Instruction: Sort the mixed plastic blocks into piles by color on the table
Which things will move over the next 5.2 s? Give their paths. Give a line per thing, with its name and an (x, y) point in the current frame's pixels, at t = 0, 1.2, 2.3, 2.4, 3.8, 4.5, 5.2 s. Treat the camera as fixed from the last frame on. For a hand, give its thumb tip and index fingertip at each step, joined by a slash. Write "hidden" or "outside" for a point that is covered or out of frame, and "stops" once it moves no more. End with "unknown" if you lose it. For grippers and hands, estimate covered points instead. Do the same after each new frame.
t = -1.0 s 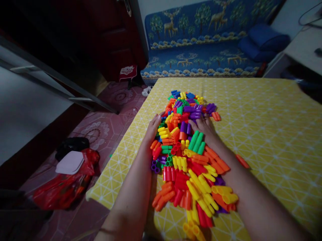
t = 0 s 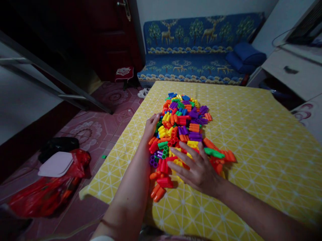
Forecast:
pile of mixed-color plastic blocks: (181, 137) (190, 134) (185, 133) (186, 132) (189, 139) (178, 147) (174, 134)
green plastic block: (214, 153) (217, 153) (193, 141) (196, 143) (197, 143) (206, 138) (206, 138)
left hand: (160, 115)/(163, 114) (160, 115)/(161, 112) (159, 115)/(160, 109) (157, 113)/(159, 110) (156, 118)/(154, 113) (150, 119)/(152, 117) (145, 118)/(149, 118)
right hand: (181, 168)/(170, 161) (205, 104)/(196, 105) (195, 121)/(195, 114) (202, 120)/(201, 113) (207, 118)/(201, 114) (181, 190)/(192, 159) (190, 156)/(184, 139)

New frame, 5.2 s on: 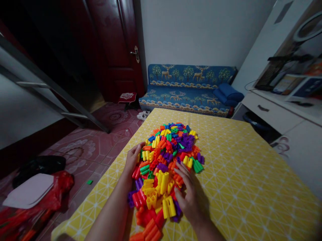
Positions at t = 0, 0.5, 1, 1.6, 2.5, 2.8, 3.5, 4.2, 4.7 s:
pile of mixed-color plastic blocks: (163, 167) (171, 163) (171, 163) (171, 163) (171, 163) (171, 163) (172, 171) stops
green plastic block: (198, 166) (198, 166) (197, 172) (197, 172) (198, 180) (209, 199) stops
left hand: (142, 145)/(145, 144) (141, 145)/(143, 145) (142, 145)/(142, 145) (194, 176)/(197, 158) (161, 148)/(163, 143) (158, 149)/(154, 140) (172, 157)/(169, 145) stops
right hand: (180, 186)/(175, 168) (198, 168)/(203, 155) (195, 171)/(195, 166) (196, 171)/(194, 168) (198, 169)/(194, 165) (197, 160)/(200, 152) (185, 166)/(186, 154) (192, 168)/(192, 155) (187, 185)/(186, 167)

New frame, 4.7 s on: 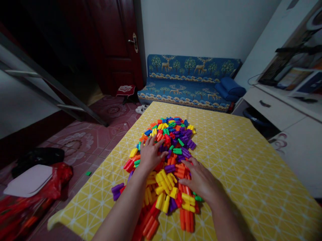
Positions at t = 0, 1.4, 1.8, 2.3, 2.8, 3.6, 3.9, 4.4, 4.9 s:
bunch of orange plastic blocks: hidden (187, 165) (191, 156) (185, 156) (179, 158) (178, 164) (174, 162) (210, 149) (235, 140)
left hand: (167, 152)/(164, 140) (166, 147)/(167, 141) (179, 162)/(179, 147) (176, 155)/(177, 146) (172, 158)/(174, 149) (171, 150)/(176, 141) (174, 160)/(179, 143) (180, 164)/(183, 149) (180, 165)/(183, 153)
right hand: (182, 179)/(182, 162) (182, 169)/(182, 161) (190, 156)/(192, 156) (186, 160)/(185, 158) (183, 163)/(185, 160) (178, 163)/(179, 154) (171, 167)/(170, 155) (208, 149)/(211, 146) (236, 147)/(239, 142)

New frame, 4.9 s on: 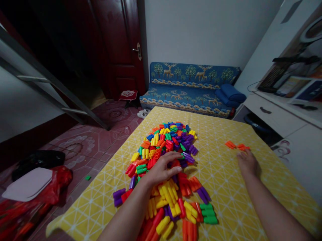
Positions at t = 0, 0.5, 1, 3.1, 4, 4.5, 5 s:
bunch of orange plastic blocks: (193, 184) (193, 184) (193, 184) hidden (242, 147) stops
purple plastic block: hidden hidden hidden (189, 158) (189, 158) (190, 156) (209, 152)
left hand: (183, 170)/(186, 158) (183, 168)/(185, 158) (182, 167)/(185, 159) stops
right hand: (239, 153)/(241, 148) (223, 148)/(231, 143) (210, 170)/(205, 161) unknown

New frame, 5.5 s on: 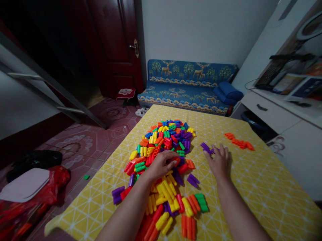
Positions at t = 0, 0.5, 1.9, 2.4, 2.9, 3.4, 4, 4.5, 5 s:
purple plastic block: (207, 149) (214, 152) (212, 151) (210, 137) (206, 131) (209, 132) stops
purple plastic block: hidden hidden (208, 160) (209, 152) (210, 144) (210, 137) stops
left hand: (179, 162)/(182, 159) (181, 166)/(182, 152) (175, 159)/(180, 155) (175, 160)/(180, 156) (175, 160)/(180, 156) (175, 160)/(180, 157) (175, 158)/(179, 156) (165, 142)/(174, 147) (162, 150)/(164, 151)
right hand: (208, 151)/(214, 144) (182, 167)/(178, 163) (205, 157)/(216, 150) (207, 143)/(208, 137) (205, 136)/(206, 130) (190, 140)/(188, 129) (185, 144)/(184, 133) (201, 193)/(197, 178) (166, 197)/(161, 181)

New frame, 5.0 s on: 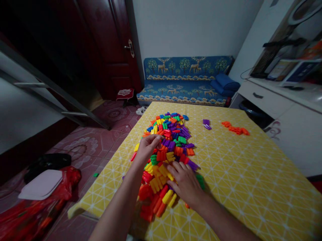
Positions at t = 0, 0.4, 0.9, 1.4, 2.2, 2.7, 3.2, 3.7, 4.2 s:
bunch of yellow plastic blocks: hidden (182, 157) (183, 160) (210, 140) (207, 138) stops
yellow plastic block: hidden hidden hidden (188, 184) (188, 184) (189, 178) (190, 173) (176, 153) (181, 158)
left hand: (163, 137)/(164, 139) (179, 162)/(179, 151) (176, 156)/(178, 152) (172, 155)/(174, 152) (170, 154)/(173, 152) unknown
right hand: (170, 179)/(164, 165) (178, 161)/(177, 158) (180, 167)/(178, 164) (208, 139)/(209, 142) (209, 143)/(207, 141) (208, 144)/(206, 144) (208, 144)/(205, 144) (189, 162)/(188, 155) (183, 159)/(182, 155)

